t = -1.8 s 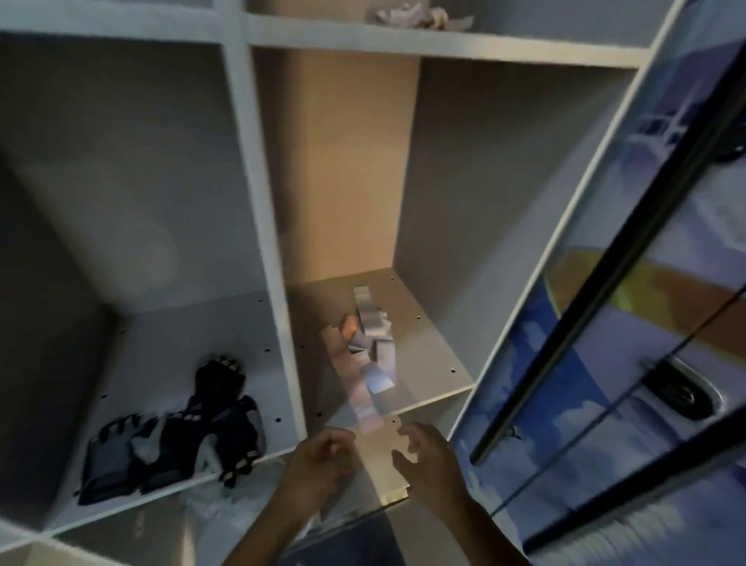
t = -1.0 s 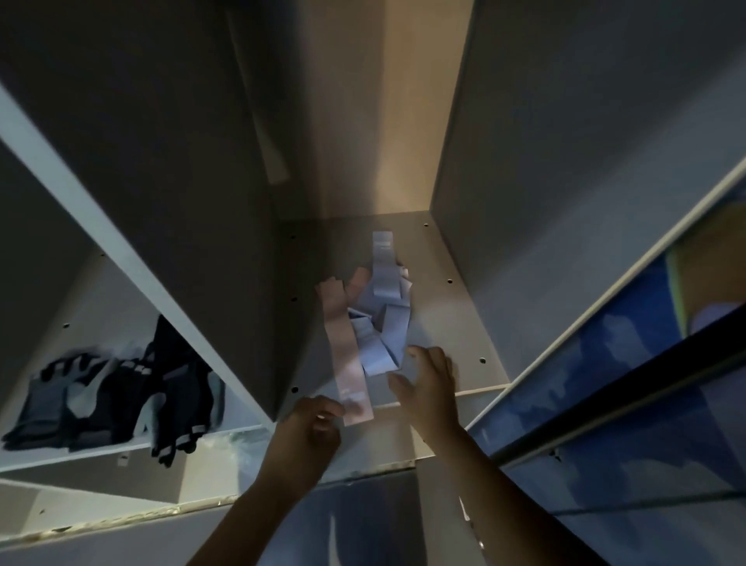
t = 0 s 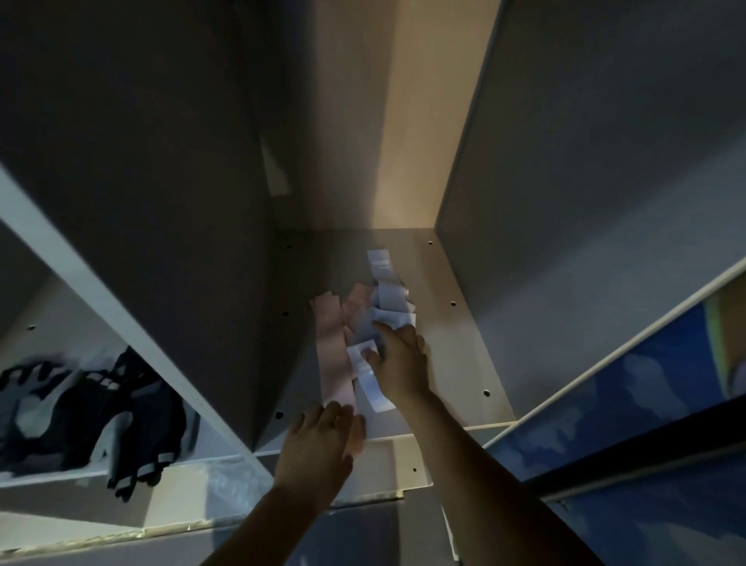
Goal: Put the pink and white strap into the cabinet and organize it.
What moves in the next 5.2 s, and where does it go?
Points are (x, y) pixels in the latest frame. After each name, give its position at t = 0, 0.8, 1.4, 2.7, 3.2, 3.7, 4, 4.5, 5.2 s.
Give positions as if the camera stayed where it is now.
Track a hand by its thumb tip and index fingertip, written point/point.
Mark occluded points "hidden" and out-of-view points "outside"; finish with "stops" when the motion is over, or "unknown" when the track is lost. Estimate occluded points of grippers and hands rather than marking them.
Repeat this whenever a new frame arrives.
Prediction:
pink strap: (333, 356) (296, 310) (372, 150) (283, 349) (308, 273) (312, 122) (325, 52) (389, 212) (310, 110)
pink strap: (356, 321) (356, 321) (356, 321) (349, 356) (342, 325) (610, 195) hidden hidden hidden
lavender-white strap: (388, 289) (451, 241) (419, 368) (427, 388) stops
lavender-white strap: (375, 376) (450, 325) stops
left hand: (354, 450)/(357, 406) (290, 185)/(301, 204) outside (283, 256)/(298, 252) (296, 238)/(298, 226) outside unknown
right hand: (365, 346)/(374, 324) (511, 171)/(496, 144) unknown

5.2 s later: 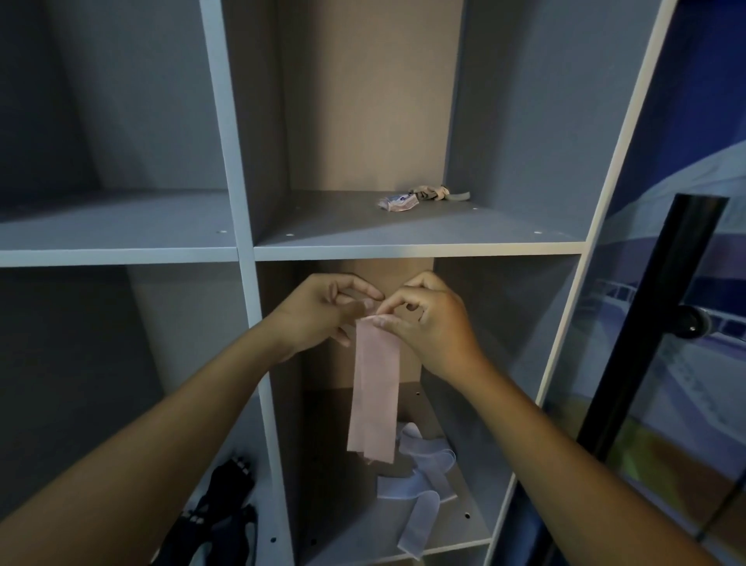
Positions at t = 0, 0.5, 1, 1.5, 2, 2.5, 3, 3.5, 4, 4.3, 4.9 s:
pink strap: (357, 397) (369, 409) (360, 442) (325, 410) (337, 486) (337, 502) stops
pink strap: (378, 391) (390, 404) (369, 432) (326, 402) (342, 476) (341, 515) stops
lavender-white strap: (420, 504) (420, 504) (420, 504) (420, 504) (420, 504) (420, 504) (407, 494) (409, 496) (406, 493) (407, 470) (381, 422)
lavender-white strap: (435, 462) (435, 462) (435, 462) (435, 462) (435, 462) (435, 462) (435, 462) (435, 462) (430, 461) (429, 458) (456, 437)
left hand: (369, 303)/(381, 299) (376, 343)/(377, 320) (351, 375)/(343, 356) (325, 426)/(328, 413) (336, 513)/(347, 503) (385, 552)/(395, 535) (415, 530)/(416, 522) (402, 489)/(399, 492) (402, 483)/(398, 486) (402, 463)/(399, 468) (391, 358)/(386, 357)
right hand: (370, 321)/(375, 313) (381, 316)/(389, 315) (358, 375)/(360, 374) (336, 416)/(333, 419) (341, 557)/(347, 559) outside/(420, 548) (414, 532)/(420, 532) (440, 497)/(443, 480) (445, 510)/(445, 504) (441, 454)/(441, 451) (458, 386)/(455, 379)

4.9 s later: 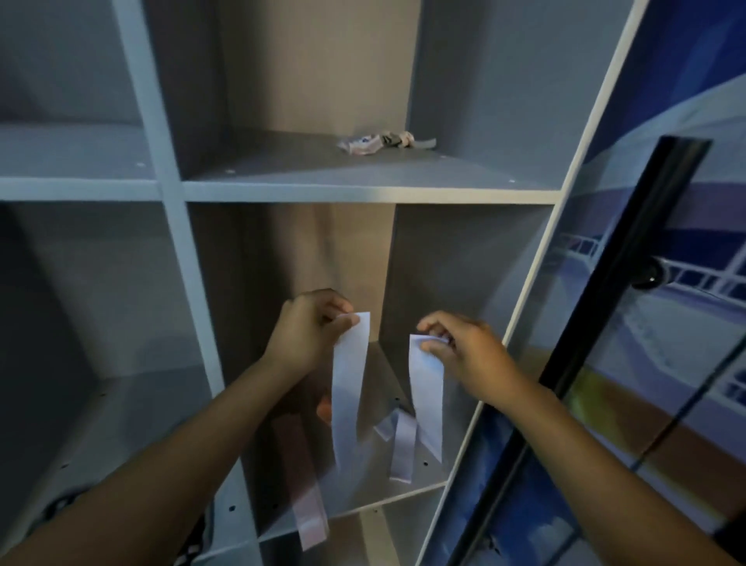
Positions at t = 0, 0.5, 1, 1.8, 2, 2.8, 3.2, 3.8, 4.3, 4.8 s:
lavender-white strap: (347, 385) (373, 412) (378, 394) (372, 412) (372, 423) (347, 494) (348, 485) stops
lavender-white strap: (427, 394) (381, 397) (366, 388) (372, 411) (372, 423) (347, 494) (348, 485) stops
left hand: (355, 316)/(349, 316) (389, 284)/(389, 283) (376, 293)/(382, 293) (374, 336)/(377, 332) (366, 381)/(367, 369) (333, 447)/(337, 441) (337, 464)/(342, 467) (335, 462)/(348, 473) (336, 465)/(345, 472) (316, 453)/(323, 446)
right hand: (426, 343)/(422, 335) (385, 304)/(392, 290) (377, 308)/(390, 294) (385, 341)/(384, 339) (378, 387)/(377, 382) (362, 420)/(356, 430) (388, 419)/(396, 423) (398, 483)/(399, 471) (358, 430)/(364, 432) (340, 387)/(338, 382)

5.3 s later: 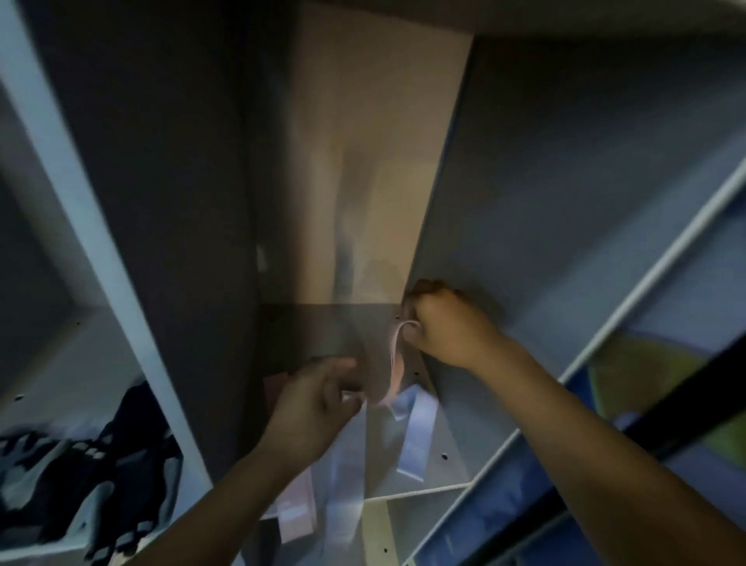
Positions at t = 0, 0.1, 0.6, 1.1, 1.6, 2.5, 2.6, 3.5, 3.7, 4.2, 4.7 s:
peach-pink strap: (395, 364) (422, 405) (398, 494) (430, 440) (420, 443) (396, 386) (411, 465) outside hidden (388, 466) (515, 301)
lavender-white strap: (417, 426) (417, 426) (417, 426) (417, 426) (421, 424) (435, 443) (427, 427) (405, 417) (378, 396) (390, 379) (463, 321)
left hand: (367, 398)/(363, 373) (402, 375)/(386, 329) (450, 325)/(446, 313) (405, 381)/(415, 375) (400, 402)/(404, 397) (436, 270)/(434, 274) (455, 261)/(452, 266) (447, 218)/(459, 221) (446, 193)/(458, 205) (436, 217)/(438, 196) (429, 373)/(430, 341)
right hand: (406, 325)/(412, 321) (422, 327)/(430, 328) (491, 292)/(503, 287) (453, 440)/(457, 439) (417, 489)/(419, 479) (474, 304)/(468, 310) (470, 265)/(469, 259) (457, 233)/(471, 209) (470, 224)/(479, 216) (461, 211)/(478, 212) (591, 136)/(601, 160)

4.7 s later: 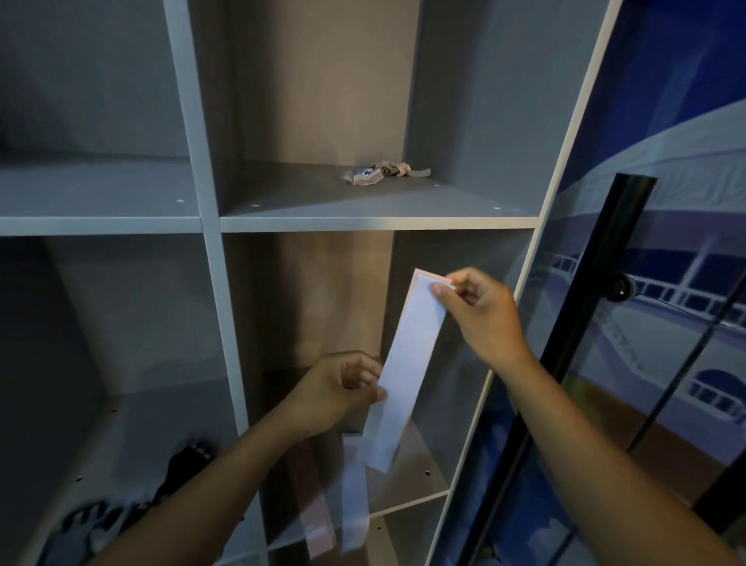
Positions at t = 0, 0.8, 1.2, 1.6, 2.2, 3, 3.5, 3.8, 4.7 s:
peach-pink strap: (400, 362) (364, 379) (363, 403) (422, 394) (406, 355) (432, 406) (418, 429) (421, 449) (401, 488)
lavender-white strap: (404, 368) (390, 386) (405, 382) (403, 376) (428, 348) (409, 371) (410, 392) (408, 435) (392, 457)
left hand: (385, 394)/(385, 380) (380, 344)/(375, 328) (383, 361)/(390, 353) (384, 357)/(396, 354) (409, 370)/(404, 342) (391, 328)/(399, 331) (399, 367)/(399, 353) (399, 420)/(396, 409) (362, 450)/(366, 442)
right hand: (435, 287)/(442, 294) (390, 363)/(398, 360) (401, 355)/(407, 358) (409, 353)/(417, 344) (415, 307)/(409, 309) (408, 341)/(414, 332) (411, 371)/(417, 357) (412, 424)/(415, 414) (387, 445)/(393, 435)

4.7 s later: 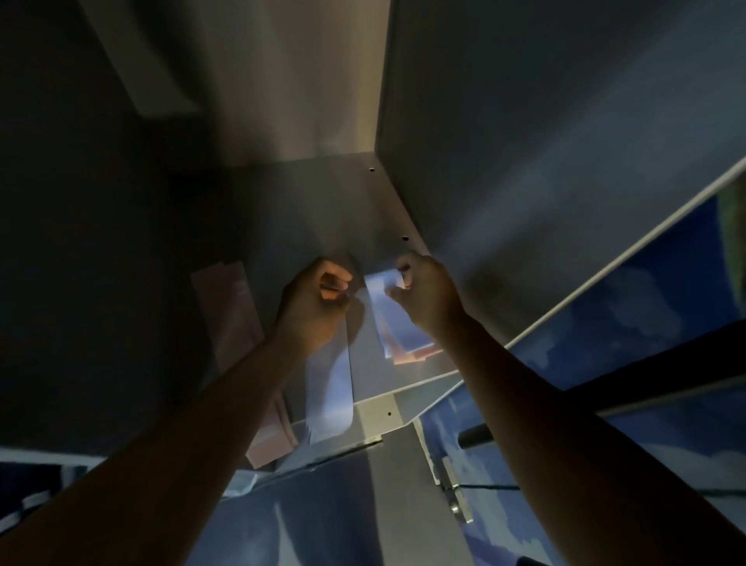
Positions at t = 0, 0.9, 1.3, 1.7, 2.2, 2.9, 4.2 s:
lavender-white strap: (330, 379) (319, 357) hidden hidden hidden hidden hidden
lavender-white strap: (330, 379) (319, 357) hidden hidden hidden hidden hidden
left hand: (341, 301)/(348, 290) (281, 314)/(279, 281) (296, 417)/(289, 388) unknown
right hand: (385, 291)/(396, 275) (317, 280)/(320, 277) (321, 216)/(319, 206) unknown

